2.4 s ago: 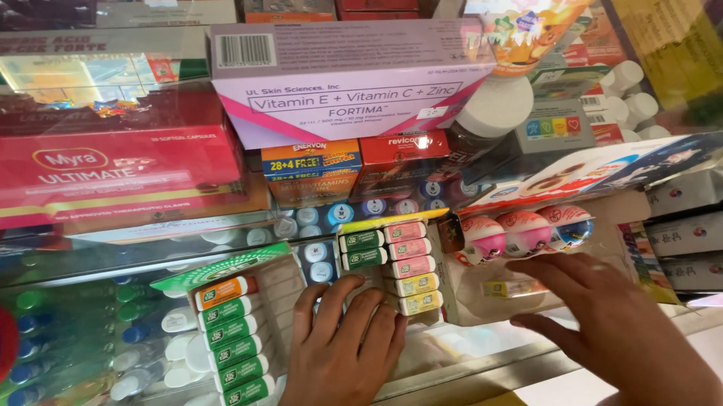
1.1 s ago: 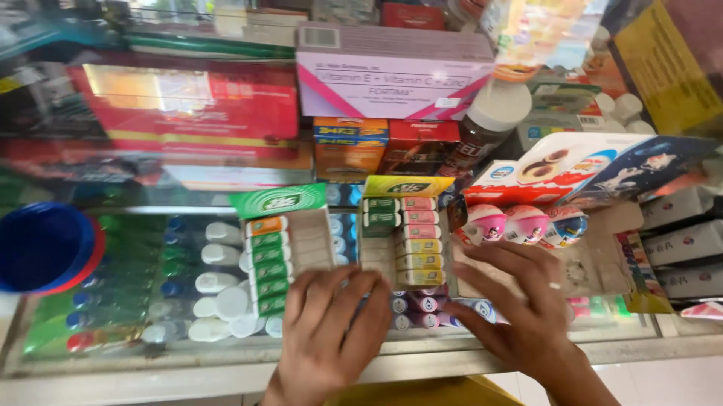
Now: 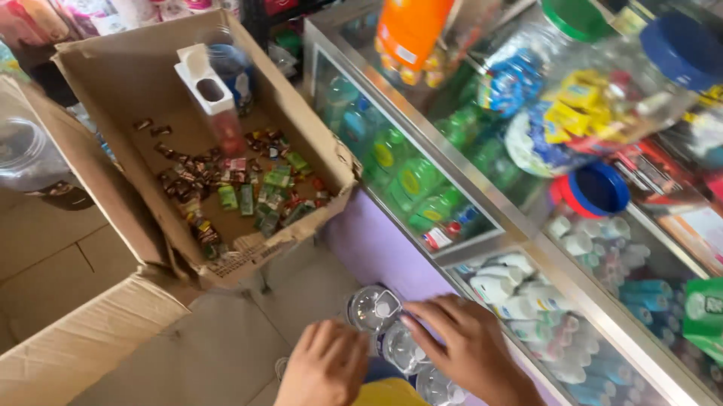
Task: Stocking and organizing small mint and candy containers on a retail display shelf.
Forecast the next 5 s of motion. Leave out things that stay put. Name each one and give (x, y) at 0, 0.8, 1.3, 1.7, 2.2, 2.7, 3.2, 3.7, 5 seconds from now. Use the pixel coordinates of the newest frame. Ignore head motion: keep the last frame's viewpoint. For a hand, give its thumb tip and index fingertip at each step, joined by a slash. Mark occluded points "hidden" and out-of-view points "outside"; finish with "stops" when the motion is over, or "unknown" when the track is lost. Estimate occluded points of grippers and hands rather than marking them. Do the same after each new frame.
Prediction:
lime green Doublemint container: (277, 177) (266, 219) (239, 240) (202, 258) (217, 265) (177, 270) (173, 265) (192, 265) (182, 263)
lime green Doublemint container: (297, 161) (297, 161) (297, 161) (278, 198) (251, 251) (228, 297) (229, 278) (227, 290) (222, 287)
lime green Doublemint container: (228, 197) (228, 197) (228, 197) (228, 197) (228, 197) (228, 197) (213, 201) (144, 211) (146, 213)
left hand: (363, 357)/(365, 334) (219, 281)/(214, 263) (256, 276)/(245, 255) (232, 270)/(248, 277) (224, 264)/(249, 251) (233, 292)/(238, 274) (228, 280)/(231, 255) (237, 278)/(234, 263) (245, 285)/(234, 265)
right hand: (410, 317)/(412, 303) (284, 243)/(288, 219) (269, 228)/(272, 221) (310, 225)/(312, 200) (268, 245)/(256, 233) (259, 231)/(268, 216) (259, 225)/(267, 190) (244, 279)/(231, 268) (275, 271)/(265, 266)

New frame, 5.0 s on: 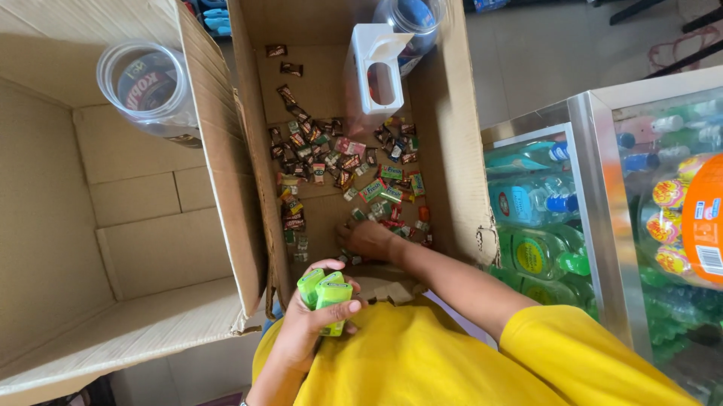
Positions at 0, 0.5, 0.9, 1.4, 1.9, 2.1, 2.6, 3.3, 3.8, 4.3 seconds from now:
lime green Doublemint container: (310, 286) (302, 283) (300, 285) (300, 279) (297, 283) (300, 285) (424, 308) outside outside outside
lime green Doublemint container: (332, 304) (326, 303) (324, 303) (324, 298) (322, 300) (327, 305) (489, 365) outside outside outside
lime green Doublemint container: (333, 281) (327, 290) (338, 291) (330, 298) (381, 337) (404, 354) outside hidden hidden outside
dark green Doublemint tin: hidden hidden hidden hidden (374, 219) (388, 233) (496, 304) outside outside hidden
dark green Doublemint tin: hidden hidden hidden hidden (388, 237) (417, 248) (550, 334) outside outside outside
dark green Doublemint tin: hidden hidden hidden hidden (408, 248) (443, 264) (613, 363) outside outside hidden
left hand: (355, 304)/(339, 265) (342, 293)/(332, 263) (340, 292)/(330, 263) (339, 284)/(327, 257) (335, 285)/(325, 259) (336, 288)/(329, 259) (473, 341)/(459, 287) outside outside outside
right hand: (354, 249)/(344, 239) (404, 244)/(384, 221) (404, 260)/(385, 232) (392, 271)/(388, 233) (394, 246)/(373, 221) (440, 252)/(379, 236) (590, 350)/(487, 291) outside outside outside

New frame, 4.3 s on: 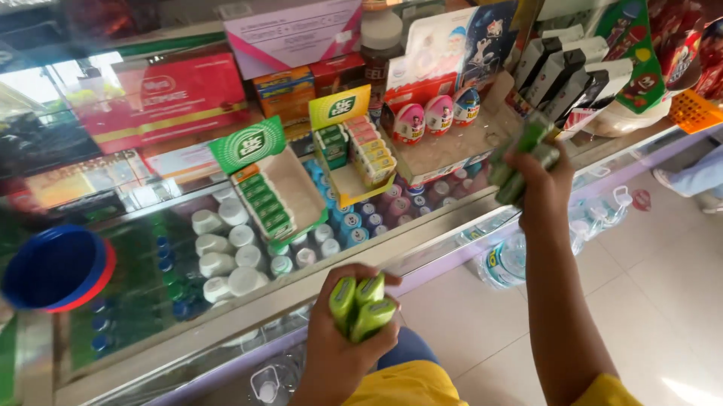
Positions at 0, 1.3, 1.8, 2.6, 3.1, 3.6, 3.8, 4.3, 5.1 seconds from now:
lime green Doublemint container: (342, 302) hidden hidden (437, 134) (333, 229) (209, 238) (207, 226) (226, 216) (268, 198)
lime green Doublemint container: (373, 319) hidden hidden (464, 159) (402, 172) (283, 162) (287, 167) (280, 179) (278, 168)
lime green Doublemint container: (369, 290) hidden hidden (445, 133) (353, 205) (249, 216) (251, 205) (259, 203) (294, 183)
dark green Doublemint tin: (523, 158) (515, 96) stops
green Tic Tac display tray: (271, 189) (271, 189) (271, 189) (271, 189) (271, 189) (271, 189) (269, 186) (229, 138) (229, 138)
right hand: (515, 157)/(526, 137) (507, 97)/(532, 52) (495, 116)/(528, 57) (466, 159)/(471, 103) (402, 164)/(400, 124) (289, 149)/(272, 119) (286, 150)/(267, 126) (290, 160)/(252, 146) (287, 171)/(261, 133)

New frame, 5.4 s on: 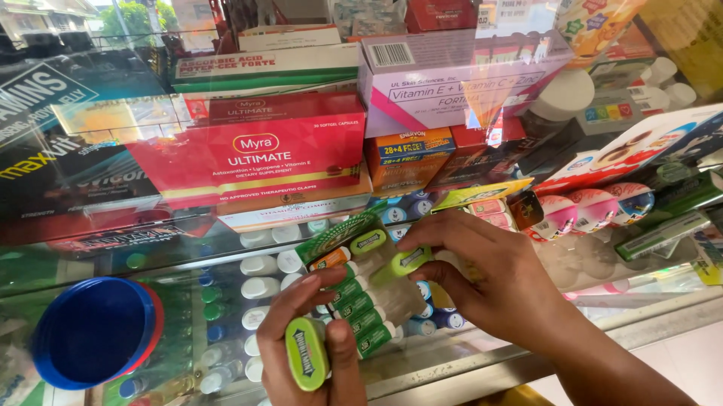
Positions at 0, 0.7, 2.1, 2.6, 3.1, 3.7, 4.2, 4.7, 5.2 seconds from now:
lime green Doublemint container: (306, 353) (359, 347) (389, 284) hidden hidden (400, 295) (400, 295) (400, 295) (388, 302)
lime green Doublemint container: (367, 242) (367, 242) (367, 242) (367, 242) (367, 242) (367, 242) (367, 242) (367, 242) (415, 257)
lime green Doublemint container: (411, 261) (377, 261) (383, 261) (383, 261) (383, 261) (383, 261) (383, 261) (383, 261) (376, 283)
dark green Doublemint tin: (664, 236) (664, 236) (664, 236) (664, 236) (674, 240) (685, 245) (539, 327) (397, 391) (351, 343)
green Tic Tac display tray: (367, 288) (367, 288) (358, 281) (363, 270) (362, 288) stops
left hand: (348, 313)/(309, 280) (419, 354)/(365, 296) (380, 312)/(357, 272) (386, 306)/(371, 270) (440, 308)/(431, 289) (676, 279)/(692, 244) (480, 395)/(458, 368) outside (353, 347)/(308, 342)
right hand: (419, 272)/(410, 242) (398, 271)/(374, 246) (402, 290)/(380, 265) (415, 297)/(389, 263) (671, 262)/(709, 227) (681, 267)/(694, 242) (716, 226)/outside (481, 338)/(458, 278) (400, 319)/(356, 262)

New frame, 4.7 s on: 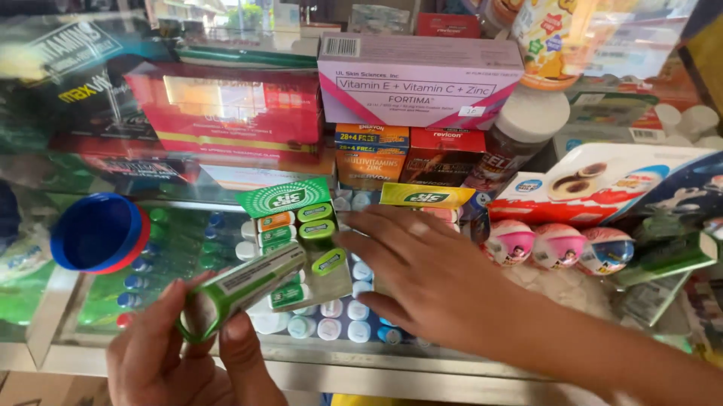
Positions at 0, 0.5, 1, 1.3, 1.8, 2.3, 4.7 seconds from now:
lime green Doublemint container: (329, 263) (319, 264) (404, 299) (416, 288) (386, 291) (381, 296) (389, 293)
lime green Doublemint container: (315, 212) (344, 229) (382, 252) (407, 249) hidden hidden (384, 250)
lime green Doublemint container: (317, 230) (314, 246) (391, 274) (410, 268) hidden hidden (386, 271)
dark green Doublemint tin: (241, 290) (220, 257) (239, 232) (303, 217) (303, 214) (303, 226) (302, 216)
left hand: (233, 308)/(161, 292) (237, 260)/(196, 239) (251, 240)/(216, 218) (304, 230)/(297, 199) (300, 231)/(296, 201) (308, 240)/(305, 204) unknown
right hand: (363, 300)/(341, 234) (315, 274)/(279, 209) (386, 322)/(378, 231) (406, 305)/(399, 245) (417, 304)/(387, 250) (407, 304)/(376, 252) (600, 282)/(609, 271)

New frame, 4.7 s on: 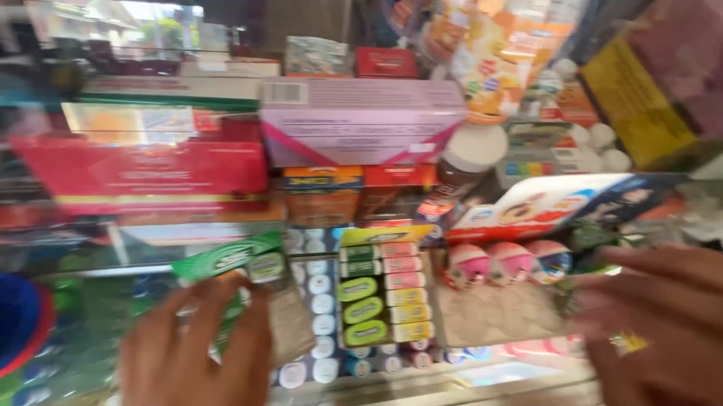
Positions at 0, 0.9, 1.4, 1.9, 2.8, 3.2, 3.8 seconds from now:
dark green Doublemint tin: hidden (643, 356) (327, 399) outside hidden hidden hidden
dark green Doublemint tin: (593, 237) (593, 237) (593, 237) (593, 237) (593, 237) (593, 237) (604, 265)
right hand: (565, 308)/(570, 297) (621, 355)/(621, 285) (446, 378)/(414, 341) unknown

